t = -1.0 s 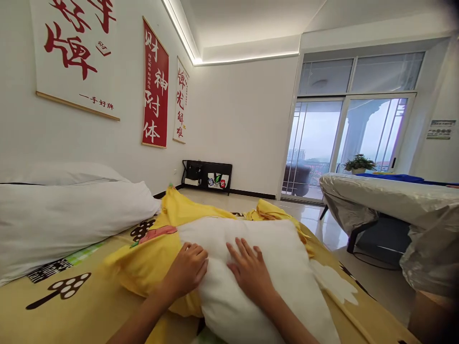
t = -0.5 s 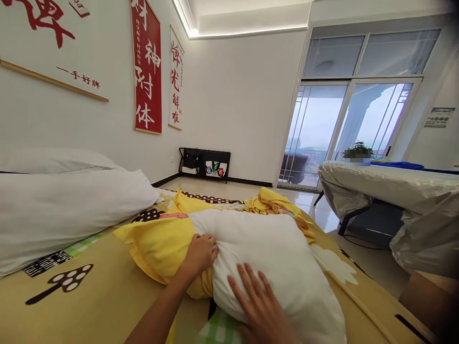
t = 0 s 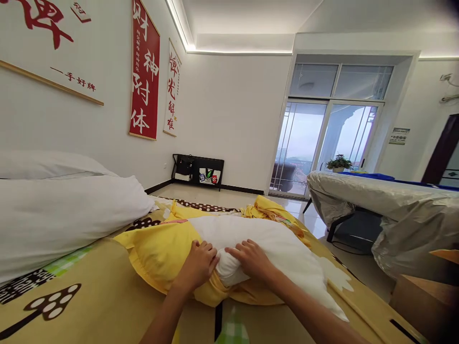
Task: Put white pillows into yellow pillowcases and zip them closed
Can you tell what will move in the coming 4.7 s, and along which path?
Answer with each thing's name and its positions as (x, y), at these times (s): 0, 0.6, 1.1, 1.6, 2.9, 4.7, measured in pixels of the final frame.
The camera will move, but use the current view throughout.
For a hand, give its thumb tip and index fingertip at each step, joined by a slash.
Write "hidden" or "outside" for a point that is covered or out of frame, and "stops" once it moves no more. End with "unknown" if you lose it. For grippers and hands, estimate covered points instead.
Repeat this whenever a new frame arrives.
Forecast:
white pillow: (247, 247) (239, 233) (248, 245) (254, 262) (256, 282) (259, 259)
yellow pillowcase with rabbit print: (169, 250) (167, 258) (166, 255) (155, 292) (164, 246) (290, 183)
left hand: (218, 257)/(216, 262) (251, 285)/(246, 275) (212, 273)/(219, 269) (239, 298)/(240, 293) (215, 264)/(228, 242) (244, 228)/(235, 239)
right hand: (241, 258)/(227, 252) (203, 230)/(198, 235) (216, 244)/(205, 245) (232, 285)/(226, 291) (256, 279)/(244, 258) unknown

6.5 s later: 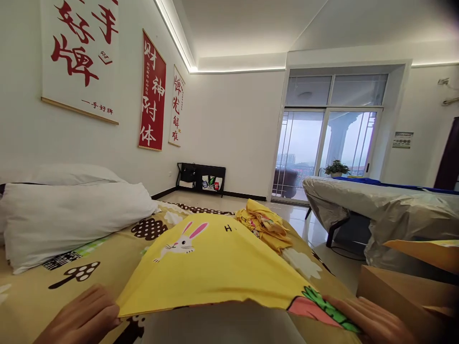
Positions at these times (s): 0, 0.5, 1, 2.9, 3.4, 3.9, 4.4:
white pillow: (219, 325) (219, 325) (219, 325) (223, 265) (215, 259) (213, 263) (217, 267)
yellow pillowcase with rabbit print: hidden hidden (218, 230) (213, 219) stops

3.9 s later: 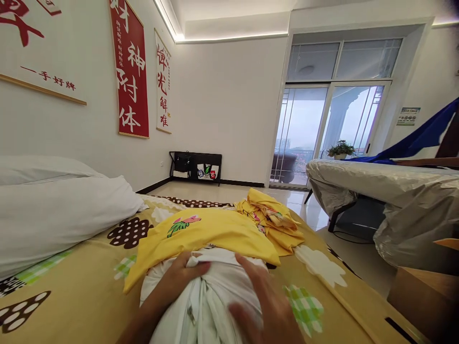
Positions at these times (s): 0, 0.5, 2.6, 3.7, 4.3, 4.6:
white pillow: (208, 291) (214, 289) hidden (222, 293) (222, 294) (219, 288)
left hand: (209, 261)/(207, 259) (207, 259)/(207, 258) (155, 231)/(154, 224) (200, 261)/(203, 269) (198, 258)/(206, 240) (181, 247)/(185, 234)

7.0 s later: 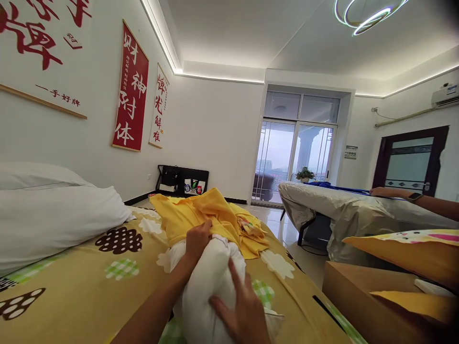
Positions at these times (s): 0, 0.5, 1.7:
white pillow: (212, 282) (208, 285) (226, 282)
yellow pillowcase with rabbit print: (195, 217) (182, 227) (187, 233)
left hand: (204, 234)/(208, 232) (190, 257)/(197, 258) (211, 268)/(214, 265)
right hand: (228, 288)/(235, 260) (215, 255)/(210, 254) (205, 263)/(199, 263)

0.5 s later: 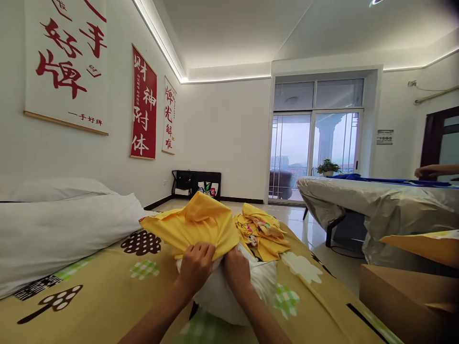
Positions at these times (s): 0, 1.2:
white pillow: (226, 285) (244, 283)
left hand: (205, 256)/(211, 257) (226, 268)/(229, 265)
right hand: (231, 255)/(226, 254) (221, 263)/(216, 263)

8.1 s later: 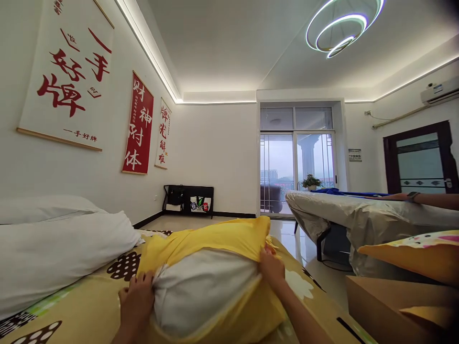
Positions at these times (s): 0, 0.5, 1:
white pillow: (204, 287) (193, 285) (203, 257)
yellow pillowcase with rabbit print: (212, 250) (196, 316) (205, 214)
left hand: (144, 283)/(151, 282) (133, 284)/(135, 291) (135, 251)/(134, 252)

